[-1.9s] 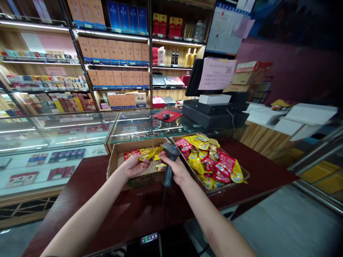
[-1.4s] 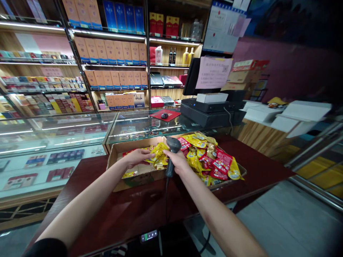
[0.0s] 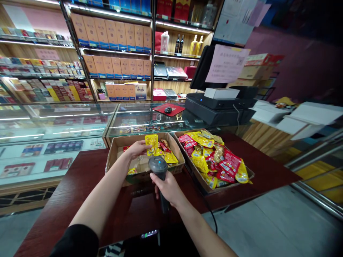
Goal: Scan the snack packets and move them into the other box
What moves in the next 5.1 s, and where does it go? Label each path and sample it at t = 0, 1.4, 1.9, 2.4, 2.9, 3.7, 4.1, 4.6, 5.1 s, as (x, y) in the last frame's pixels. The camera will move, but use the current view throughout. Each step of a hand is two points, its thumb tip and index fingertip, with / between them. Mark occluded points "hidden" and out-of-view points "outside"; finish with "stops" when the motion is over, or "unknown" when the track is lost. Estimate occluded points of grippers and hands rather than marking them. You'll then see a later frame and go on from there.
gray barcode scanner: (160, 178) (184, 161) (235, 141) (206, 144) (163, 164) (164, 164) (170, 156) (173, 156) (163, 180)
yellow snack packet: (152, 145) (160, 144) (212, 134) hidden hidden hidden hidden hidden hidden
red snack packet: (126, 148) (126, 148) (126, 148) (126, 148) (136, 148) (142, 151) (150, 155) (158, 141) (153, 147)
left hand: (154, 147)/(154, 145) (162, 146)/(163, 145) (216, 131)/(210, 133) (169, 131)/(166, 132) (136, 151)/(134, 142) (142, 146)/(144, 150) (152, 150)/(152, 150) (157, 140)/(156, 141) (155, 145)/(153, 144)
right hand: (150, 174)/(154, 179) (174, 158)/(175, 155) (227, 134)/(228, 134) (199, 138)/(198, 136) (156, 161)/(156, 159) (157, 161)/(157, 156) (163, 154)/(162, 148) (169, 151)/(169, 147) (154, 175)/(155, 178)

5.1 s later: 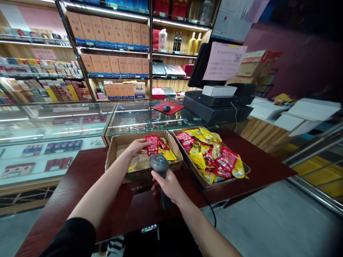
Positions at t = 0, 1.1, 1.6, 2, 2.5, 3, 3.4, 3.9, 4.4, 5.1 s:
gray barcode scanner: (161, 176) (167, 170) (204, 150) (234, 150) (183, 152) (160, 161) (163, 158) (165, 155) (164, 150) (158, 174)
red snack packet: (152, 145) (152, 144) (177, 139) (190, 146) stops
yellow snack packet: (131, 168) (131, 168) (131, 168) (131, 168) (131, 168) (126, 170) (137, 157) (147, 155) (151, 141) (147, 140)
left hand: (153, 143)/(152, 142) (153, 142)/(153, 141) (187, 137)/(186, 135) (204, 134)/(199, 132) (154, 145)/(152, 142) (126, 173)/(128, 168) (140, 153)/(139, 154) (149, 152)/(150, 148) (152, 140)/(151, 139) (149, 142)/(148, 140)
right hand: (152, 171)/(154, 174) (158, 166)/(159, 166) (197, 146)/(196, 145) (228, 143)/(225, 142) (176, 149)/(175, 145) (152, 161)/(152, 157) (155, 157)/(155, 152) (158, 153)/(158, 146) (160, 147)/(160, 144) (148, 169)/(150, 174)

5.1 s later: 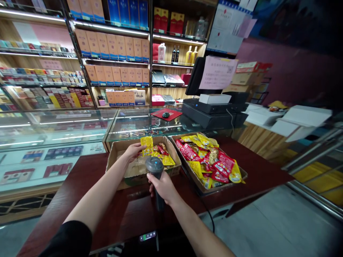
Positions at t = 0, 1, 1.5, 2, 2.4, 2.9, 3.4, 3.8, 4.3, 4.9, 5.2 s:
gray barcode scanner: (156, 178) (157, 177) (189, 153) (226, 151) (187, 149) (162, 147) (166, 153) (163, 154) (163, 165) (155, 177) (156, 177)
yellow snack packet: (147, 146) (148, 146) (174, 143) (204, 151) stops
yellow snack packet: (143, 151) (143, 151) (143, 151) (143, 151) (143, 151) (149, 149) (146, 151) (147, 155) (149, 149) (148, 144) (148, 144)
left hand: (148, 147)/(147, 145) (149, 147)/(148, 145) (174, 145)/(175, 142) (198, 139)/(194, 136) (152, 141)/(149, 139) (148, 154)/(147, 149) (148, 148)/(148, 151) (148, 157)/(151, 151) (150, 147)/(149, 146) (148, 144)/(147, 143) (148, 144)/(147, 142)
right hand: (147, 173)/(150, 178) (148, 173)/(150, 178) (183, 149)/(182, 145) (219, 145)/(218, 144) (180, 144)/(181, 143) (155, 142)/(156, 142) (159, 148)/(160, 146) (156, 152)/(157, 147) (154, 162)/(155, 159) (146, 172)/(149, 177) (146, 172)/(149, 177)

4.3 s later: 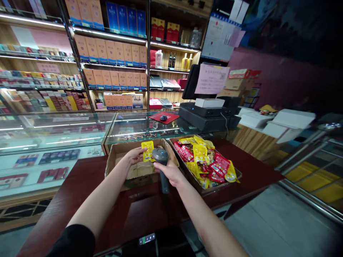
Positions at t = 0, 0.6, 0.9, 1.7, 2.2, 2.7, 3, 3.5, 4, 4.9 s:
gray barcode scanner: (162, 166) (155, 177) (155, 178) (174, 161) (197, 140) (190, 145) (180, 154) (174, 159) (158, 161) (158, 181)
yellow snack packet: (148, 151) (147, 145) (147, 146) (161, 147) (191, 133) (199, 138) (199, 138) (199, 138) hidden hidden
gold snack packet: hidden hidden hidden hidden hidden (155, 150) (153, 150) (149, 147) (143, 160) (145, 156)
left hand: (148, 149)/(148, 148) (147, 146)/(145, 145) (147, 146)/(145, 145) (158, 146)/(158, 145) (185, 134)/(181, 132) (158, 143)/(157, 142) (151, 153)/(155, 148) (147, 144)/(145, 147) (148, 146)/(148, 147) (148, 155)/(144, 153)
right hand: (153, 163)/(154, 161) (145, 173)/(149, 178) (146, 173)/(149, 178) (167, 158)/(167, 155) (193, 135)/(193, 135) (186, 140)/(184, 139) (174, 149)/(174, 147) (169, 156)/(168, 152) (152, 158)/(150, 154) (149, 176)/(151, 180)

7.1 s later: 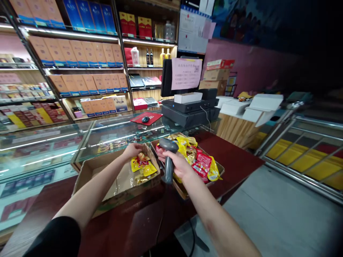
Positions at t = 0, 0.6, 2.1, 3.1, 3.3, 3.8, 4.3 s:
gray barcode scanner: (169, 157) (155, 170) (132, 200) (132, 199) (132, 199) (135, 193) (182, 159)
gold snack packet: hidden (137, 153) (124, 162) (125, 163) (124, 164) (127, 164) (142, 156)
right hand: (163, 153)/(162, 150) (149, 167)/(150, 162) (120, 197)/(125, 196) (121, 196)/(127, 202) (120, 196)/(126, 202) (124, 193)/(128, 191) (174, 155)/(175, 153)

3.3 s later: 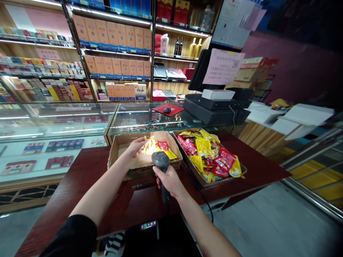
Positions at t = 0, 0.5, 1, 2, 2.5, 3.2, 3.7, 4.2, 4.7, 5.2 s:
gray barcode scanner: (162, 172) (166, 168) (214, 149) (179, 148) (174, 156) (159, 150) (163, 148) (159, 149) (162, 149) (164, 150)
gold snack packet: (150, 145) (152, 146) (166, 142) (194, 133) stops
red snack packet: (163, 146) (163, 146) (163, 145) (163, 145) (159, 148) (146, 155) (151, 153) (148, 155) (149, 143) (152, 140)
right hand: (154, 167)/(157, 174) (158, 165)/(159, 166) (207, 144)/(206, 142) (173, 142)/(173, 141) (167, 151)/(167, 150) (153, 146)/(153, 145) (158, 143)/(158, 142) (154, 147)/(152, 144) (158, 144)/(159, 140) (160, 146)/(160, 143)

